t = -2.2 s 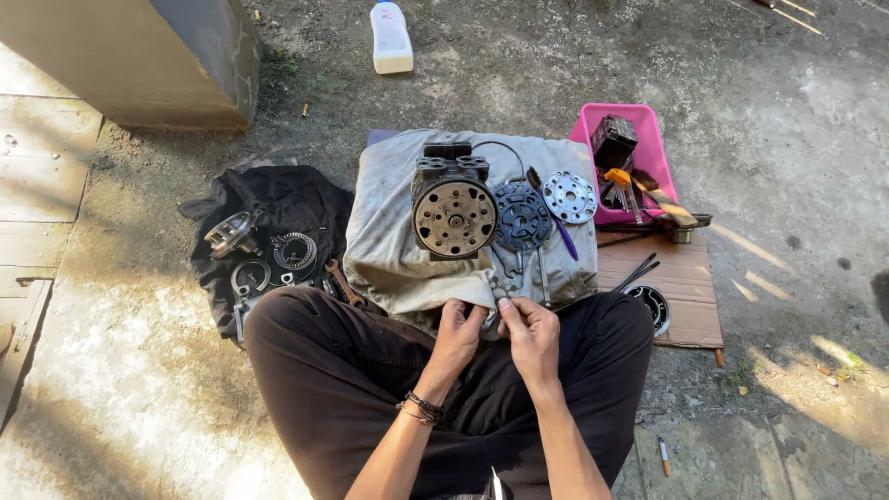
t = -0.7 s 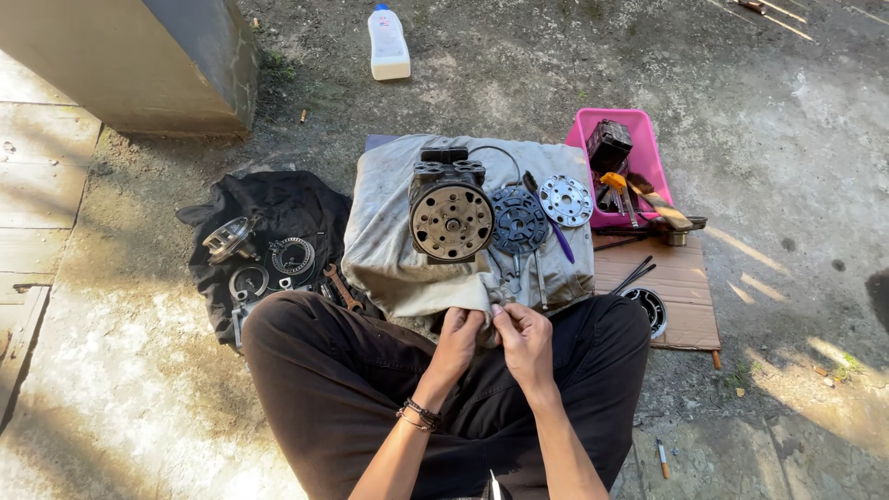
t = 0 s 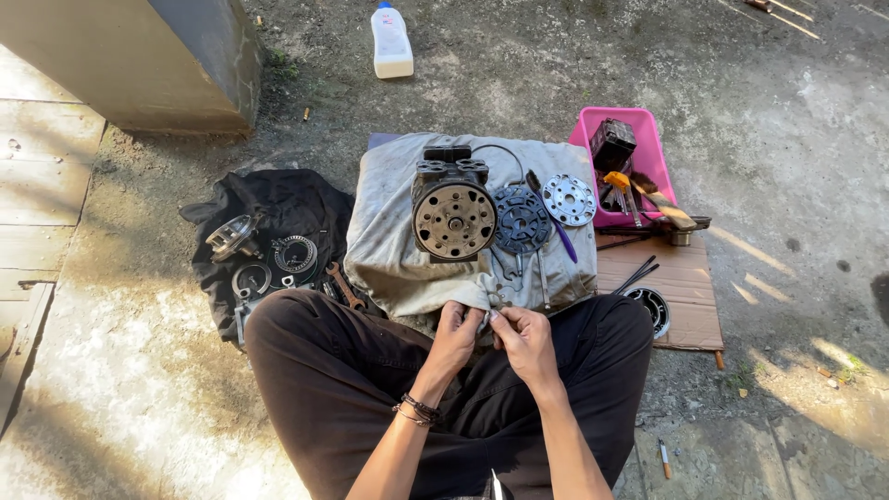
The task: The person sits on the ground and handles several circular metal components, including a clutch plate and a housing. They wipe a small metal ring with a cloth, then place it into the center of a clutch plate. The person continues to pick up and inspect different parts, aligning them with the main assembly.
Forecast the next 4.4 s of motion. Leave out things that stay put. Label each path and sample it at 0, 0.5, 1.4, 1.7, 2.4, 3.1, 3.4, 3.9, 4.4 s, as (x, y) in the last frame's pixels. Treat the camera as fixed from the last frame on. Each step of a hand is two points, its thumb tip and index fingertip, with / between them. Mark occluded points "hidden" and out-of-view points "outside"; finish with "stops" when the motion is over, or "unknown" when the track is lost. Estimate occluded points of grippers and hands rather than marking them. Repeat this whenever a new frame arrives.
small star-shaped metal ring: (490, 306) (506, 307) (492, 352) (480, 317) (462, 300) (489, 300) (503, 314) (501, 320) (503, 324)
light grey cloth: (469, 232) (467, 230) (463, 213) stops
left hand: (480, 301)/(488, 315) (461, 309)/(459, 328) (490, 310)/(493, 347) (472, 311)/(486, 317) (466, 298)/(475, 297) (499, 303)/(506, 290) (514, 321)/(522, 300) (510, 328)/(522, 309) (515, 332)/(525, 315)
right hand: (491, 314)/(490, 341) (506, 317)/(495, 332) (491, 373)/(506, 387) (488, 343)/(478, 346) (517, 243)/(541, 221) (563, 247)/(565, 218) (525, 306)/(526, 285) (522, 312)/(526, 308) (527, 312)/(531, 308)

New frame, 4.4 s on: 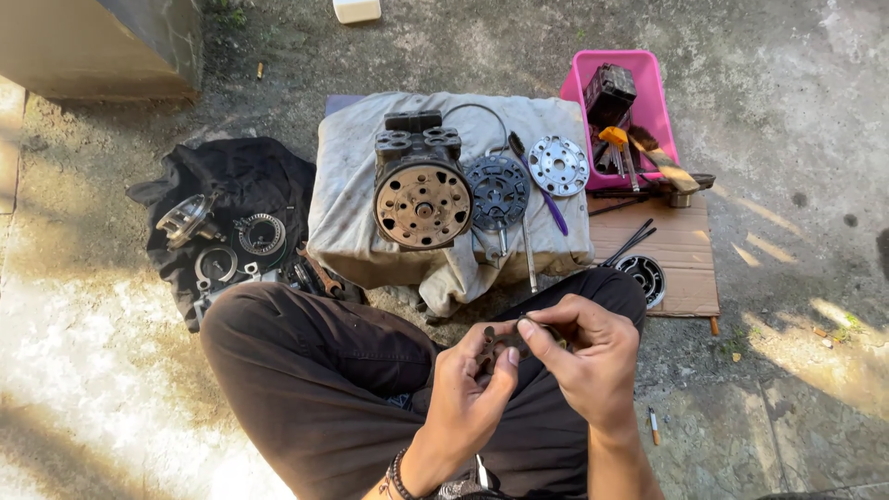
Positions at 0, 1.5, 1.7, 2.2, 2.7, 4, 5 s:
small star-shaped metal ring: (499, 347) (509, 358) (511, 360) (518, 364) (521, 369) (521, 364) (508, 354)
small grey sandpaper piece: (533, 328) (539, 349) (542, 353) (550, 353) (549, 365) (573, 339) hidden
left hand: (513, 357)/(524, 335) (522, 377)/(530, 347) (522, 376)/(531, 346) (527, 384)/(541, 354) (531, 393)/(543, 356) (530, 384)/(547, 354) (492, 351)/(523, 355)
right hand: (526, 331)/(531, 326) (545, 352)/(537, 349) (549, 365)/(534, 355) (562, 359)/(547, 356) (563, 352)/(550, 352) (584, 336)/(572, 339) (522, 384)/(512, 396)

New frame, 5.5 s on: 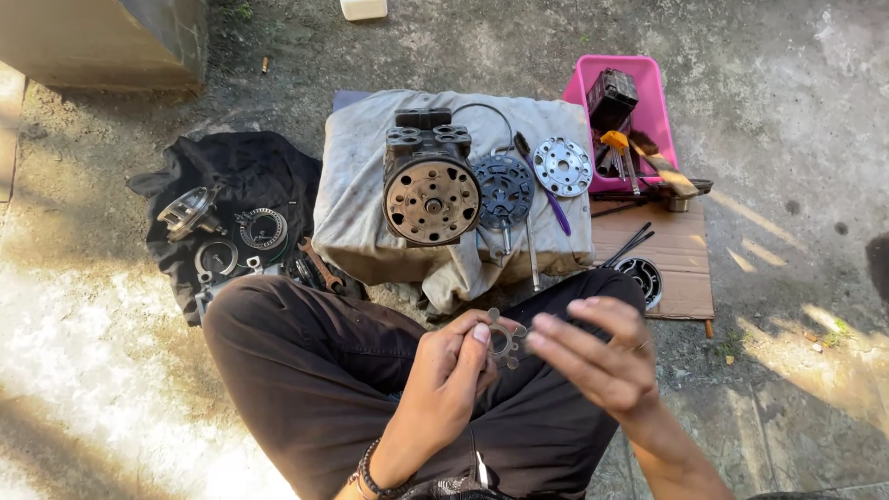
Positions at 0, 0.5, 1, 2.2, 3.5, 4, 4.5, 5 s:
small star-shaped metal ring: (500, 340) (504, 341) (499, 336) (462, 277) (439, 213) (438, 210) (442, 204) (442, 199)
small grey sandpaper piece: hidden hidden (559, 306) (550, 224) stops
left hand: (486, 329)/(516, 332) (489, 336)/(518, 336) (486, 330)/(511, 338) (437, 280)/(452, 265) (418, 226)/(421, 194) (424, 213)/(402, 188) (432, 211)/(440, 201) (421, 209)/(419, 185)
right hand: (536, 336)/(530, 338) (538, 340)/(535, 347) (565, 301)/(559, 302) (463, 285)/(460, 276) (453, 222)/(455, 229) (443, 225)/(443, 232) (460, 222)/(459, 209) (453, 223)/(473, 209)

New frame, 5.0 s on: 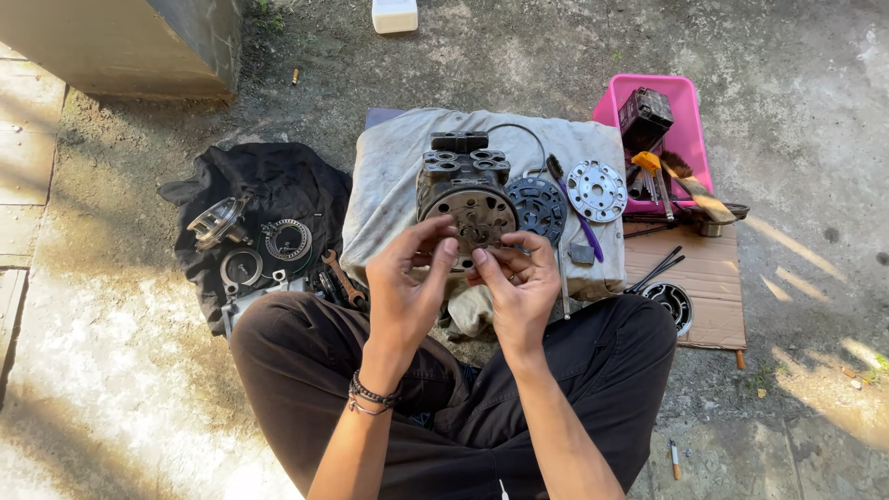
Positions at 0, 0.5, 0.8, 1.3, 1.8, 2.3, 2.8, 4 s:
left hand: (452, 242)/(450, 218) (452, 235)/(461, 225) (451, 238)/(460, 227) (456, 233)/(457, 227) (450, 230)/(445, 230) (456, 230)/(445, 236) (457, 236)/(443, 230) (461, 236)/(436, 188)
right hand: (482, 253)/(502, 239) (475, 246)/(487, 242) (477, 247)/(486, 248) (477, 244)/(484, 247) (477, 245)/(485, 239) (477, 242)/(484, 246) (476, 244)/(514, 246) (486, 236)/(511, 213)

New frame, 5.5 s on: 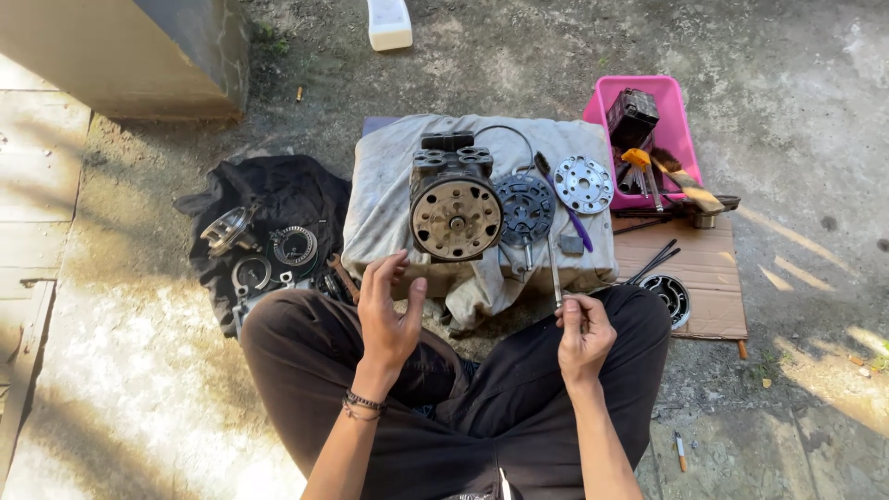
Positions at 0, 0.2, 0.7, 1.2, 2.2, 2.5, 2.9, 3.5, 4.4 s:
round metal housing cover: (663, 300) (663, 300) (663, 300) (663, 300) (663, 300) (663, 300) (663, 300) (661, 294) (592, 329)
left hand: (422, 275)/(405, 248) (428, 279)/(404, 247) (426, 281)/(394, 248) (429, 284)/(396, 249) (424, 282)/(424, 273) (453, 305)/(447, 303) (565, 342)/(549, 348) (533, 339)/(529, 347) (542, 336)/(559, 295)
right hand: (570, 298)/(563, 300) (590, 301)/(576, 299) (580, 302)/(570, 297) (582, 304)/(570, 298) (588, 303)/(566, 325) (614, 307)/(595, 320) (689, 312)/(729, 301) (638, 300)/(694, 288) (539, 356)/(619, 308)

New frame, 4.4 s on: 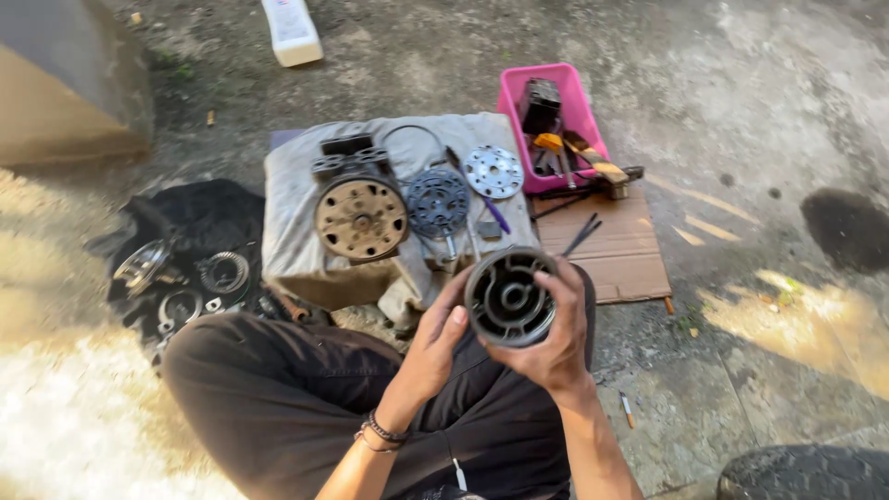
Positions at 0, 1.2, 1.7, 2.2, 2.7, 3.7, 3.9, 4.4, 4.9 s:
round metal housing cover: (514, 296) (444, 365) (453, 352) (468, 345) (455, 350) (475, 339) (493, 348) (573, 335) (595, 331)
left hand: (466, 307)/(482, 269) (380, 353)/(422, 320) (389, 336)/(434, 319) (393, 333)/(435, 310) (397, 334)/(438, 310) (434, 323)/(464, 311) (461, 336)/(480, 322) (463, 344)/(477, 330) (454, 346)/(469, 330)
right hand: (473, 331)/(536, 273) (442, 438)/(489, 303) (453, 465)/(489, 334) (483, 499)/(501, 396) (457, 449)/(478, 319) (500, 362)/(502, 303) (517, 368)/(517, 313) (596, 358)/(607, 312) (614, 354)/(625, 311)

